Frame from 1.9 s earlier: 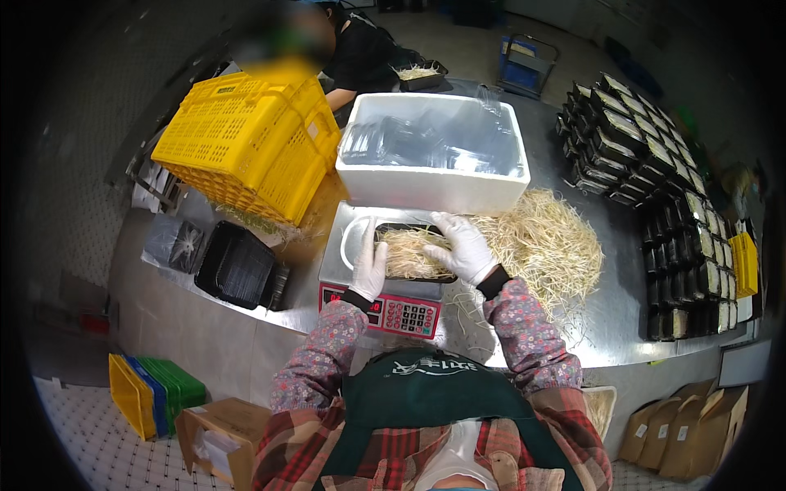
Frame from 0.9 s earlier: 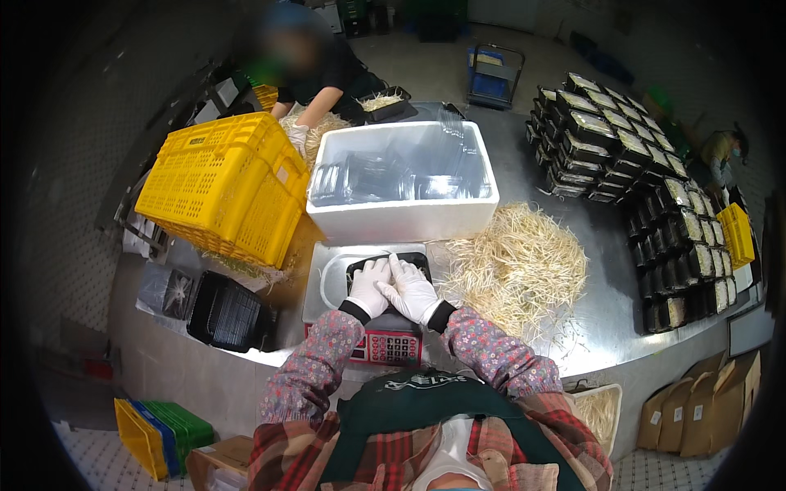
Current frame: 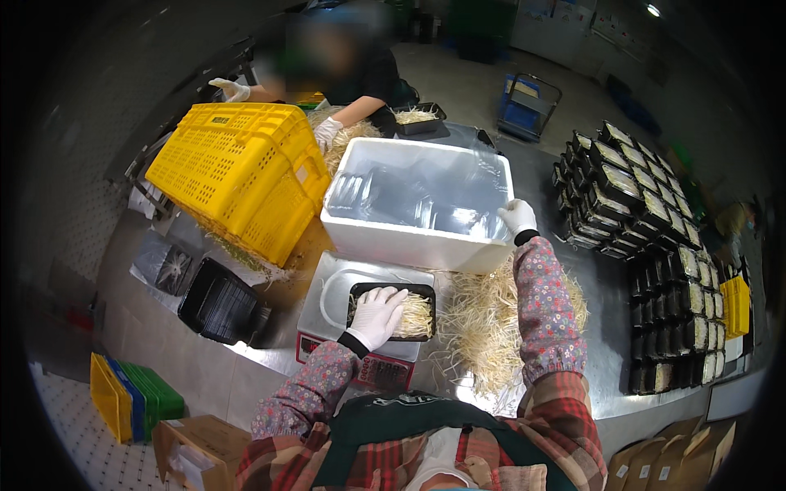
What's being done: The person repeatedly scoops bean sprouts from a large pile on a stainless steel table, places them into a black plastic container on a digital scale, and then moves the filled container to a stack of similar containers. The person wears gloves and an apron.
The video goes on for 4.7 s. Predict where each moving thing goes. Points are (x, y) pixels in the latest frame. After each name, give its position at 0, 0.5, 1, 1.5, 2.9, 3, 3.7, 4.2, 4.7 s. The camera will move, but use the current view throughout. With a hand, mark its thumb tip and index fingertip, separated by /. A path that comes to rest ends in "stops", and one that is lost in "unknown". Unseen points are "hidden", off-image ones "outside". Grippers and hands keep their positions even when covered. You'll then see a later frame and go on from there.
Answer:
clear plastic lid: (481, 218) (503, 213) (386, 302) (399, 288) (452, 265) (455, 265) (407, 313) (390, 306) (392, 309)
left hand: (400, 311)/(404, 293) (375, 292)/(374, 274) (311, 244)/(348, 238) (342, 297)/(339, 279) (409, 316)/(410, 290) (410, 309)/(409, 286) (370, 313)/(371, 292) (357, 280)/(359, 278) (357, 290)/(356, 286)
right hand: (499, 209)/(507, 210) (518, 197)/(526, 205) (438, 327)/(425, 305) (459, 276)/(462, 250) (487, 279)/(493, 256) (487, 280)/(493, 257) (449, 310)/(449, 289) (425, 283)/(428, 279) (427, 285)/(433, 285)

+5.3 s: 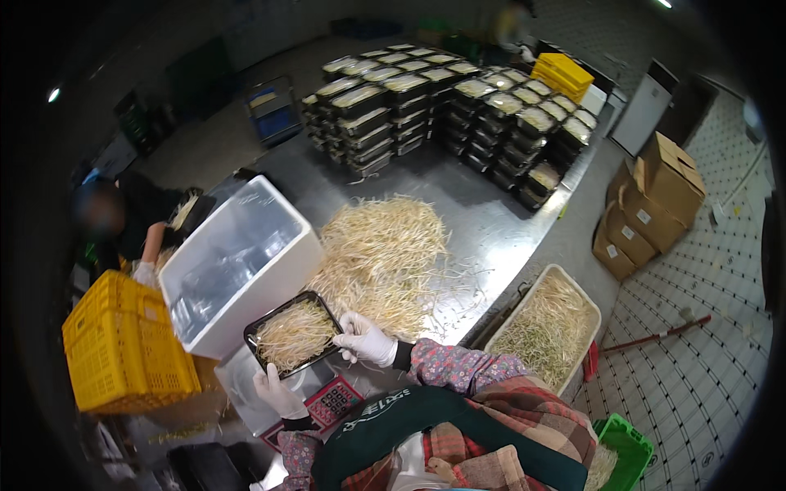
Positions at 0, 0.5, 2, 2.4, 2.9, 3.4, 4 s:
black plastic tray: (295, 334) (410, 274) (547, 172) stops
clear plastic lid: (295, 331) (422, 265) (552, 166) stops
black plastic tray: (203, 469) hidden (202, 474) (187, 482) (241, 361) (255, 366) (255, 366)
left hand: (270, 366)/(270, 365) (368, 307)/(364, 303) (210, 448)/(190, 462) (201, 481)/(202, 487) (263, 383)/(257, 376) (380, 377)/(361, 353) (415, 345)/(403, 329)
right hand: (335, 338)/(345, 332) (440, 288)/(444, 279) (490, 242)/(488, 242) (436, 252)/(433, 253) (297, 365)/(278, 347) (429, 251)/(405, 213) (424, 236)/(408, 215)

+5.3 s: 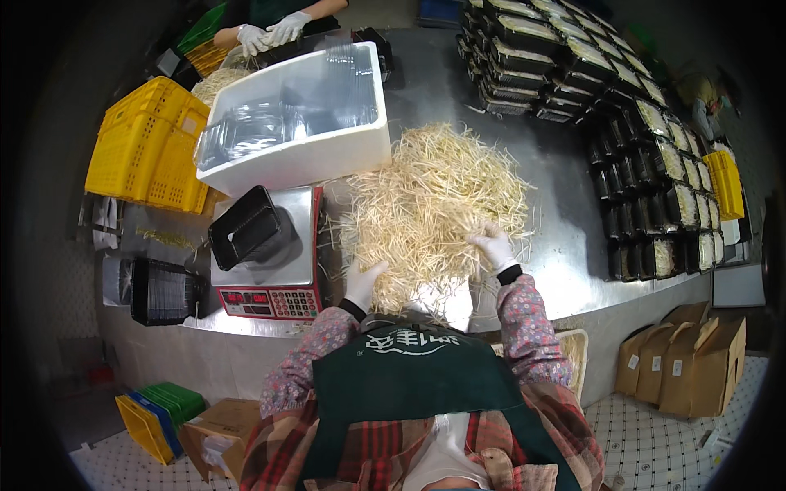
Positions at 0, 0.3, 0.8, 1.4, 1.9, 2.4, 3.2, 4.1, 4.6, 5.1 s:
bunch of bean sprouts: (411, 252) (408, 257) (389, 249) (386, 246) (391, 251) (396, 246) (397, 248) (411, 240) (417, 221) (411, 243)
left hand: (386, 264)/(379, 250) (379, 262)/(372, 250) (377, 262)/(371, 249) (364, 268)/(364, 259) (362, 270)/(363, 261) (360, 270)/(363, 261) (383, 253)/(378, 245) (382, 265)/(407, 212) (374, 240)/(376, 222) (395, 276)/(404, 222)
right hand: (468, 237)/(473, 220) (468, 244)/(472, 231) (407, 249)/(413, 229) (434, 187)/(443, 164) (448, 205)/(449, 192) (437, 217)/(443, 203) (422, 230)/(435, 217) (428, 273)/(426, 212) (459, 222)/(462, 194) (433, 256)/(429, 197)

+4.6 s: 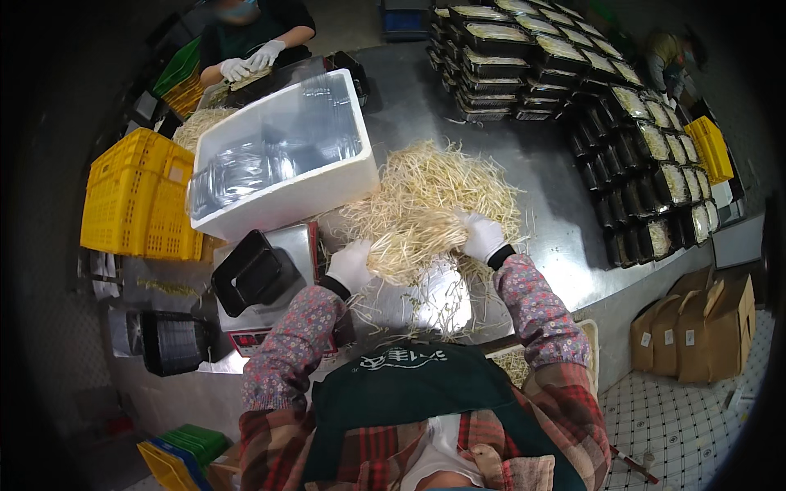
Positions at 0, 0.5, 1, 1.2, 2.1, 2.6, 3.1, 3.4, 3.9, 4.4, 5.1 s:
black plastic tray: (248, 273) (248, 273) (248, 273) (248, 273) (248, 273) (248, 273) (257, 263) (275, 264) (284, 258) (283, 276) (277, 273)
bunch of bean sprouts: (414, 243) (411, 265) (425, 260) (422, 265) (383, 286) (384, 275) (390, 265) (368, 256) (246, 292) (251, 299) (244, 304)
left hand: (375, 267)/(374, 249) (400, 300)/(402, 246) (405, 264)/(402, 248) (403, 273)/(400, 254) (383, 302)/(386, 301) (342, 316)/(345, 302) (240, 299)/(234, 296) (243, 279)/(239, 279) (267, 269)/(259, 248) (279, 283)/(260, 258) (280, 287)/(255, 251)
right hand: (456, 238)/(454, 210) (435, 274)/(423, 217) (452, 258)/(450, 245) (477, 239)/(475, 227) (405, 310)/(406, 247) (416, 281)/(411, 232) (417, 271)/(415, 221) (404, 266)/(401, 214) (285, 262)/(268, 243) (281, 298)/(260, 263) (308, 289)/(274, 235)

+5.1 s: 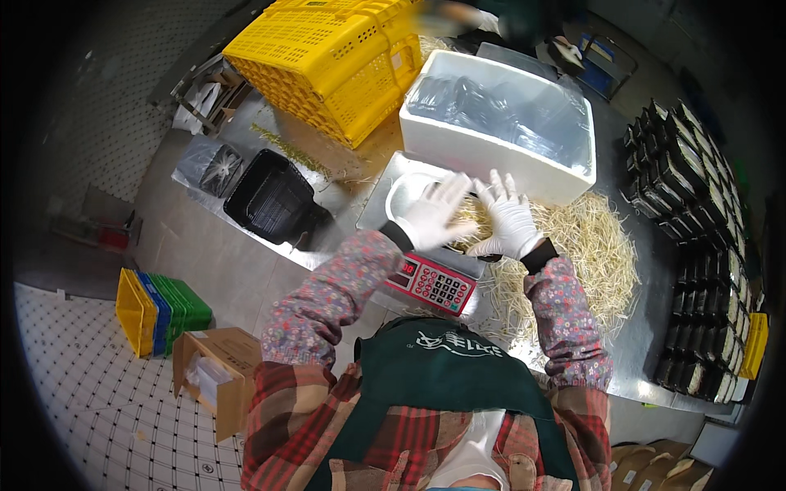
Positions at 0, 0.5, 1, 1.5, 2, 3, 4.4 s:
clear plastic lid: hidden hidden hidden hidden hidden (539, 145) (462, 183)
left hand: (465, 229)/(460, 182) (477, 246)/(475, 190) (461, 240)/(461, 178) (469, 241)/(472, 186) (473, 227)/(480, 200) (436, 226)/(442, 198) (417, 183)/(412, 144)
right hand: (484, 248)/(490, 183) (517, 221)/(522, 220) (506, 235)/(527, 196) (532, 236)/(539, 237) (461, 231)/(490, 199) (550, 148)/(556, 148) (518, 199)/(523, 156)

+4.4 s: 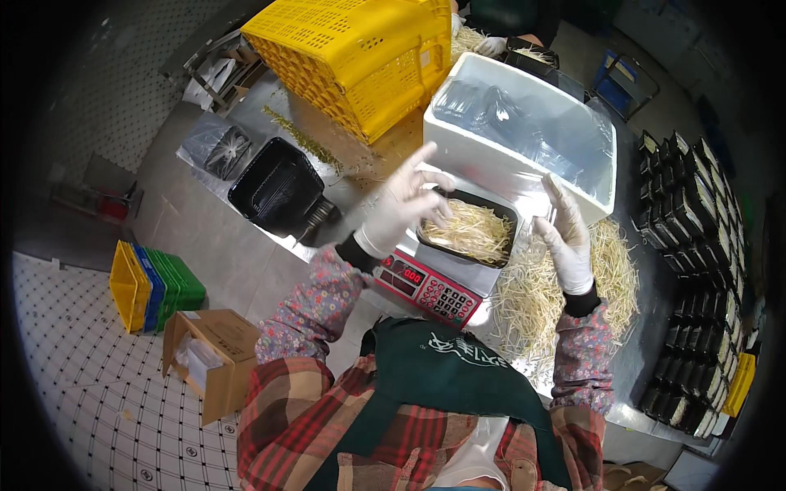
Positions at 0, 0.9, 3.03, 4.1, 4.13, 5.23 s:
black plastic tray: (467, 228) (462, 229) (607, 347) (689, 410) stops
clear plastic lid: (485, 203) (465, 227) (612, 349) (693, 412) stops
bunch of bean sprouts: (468, 230) (462, 230) (606, 346) (693, 412) stops
left hand: (438, 198)/(436, 154) (434, 196)/(435, 193) (286, 159)/(277, 159) (515, 308)/(520, 291) (518, 312)/(523, 295) (553, 276)/(558, 251)
right hand: (540, 227)/(551, 183) (502, 212)/(504, 214) (604, 351)/(604, 360) (659, 376)/(657, 376) (654, 354)/(653, 356) (613, 271)/(627, 257)

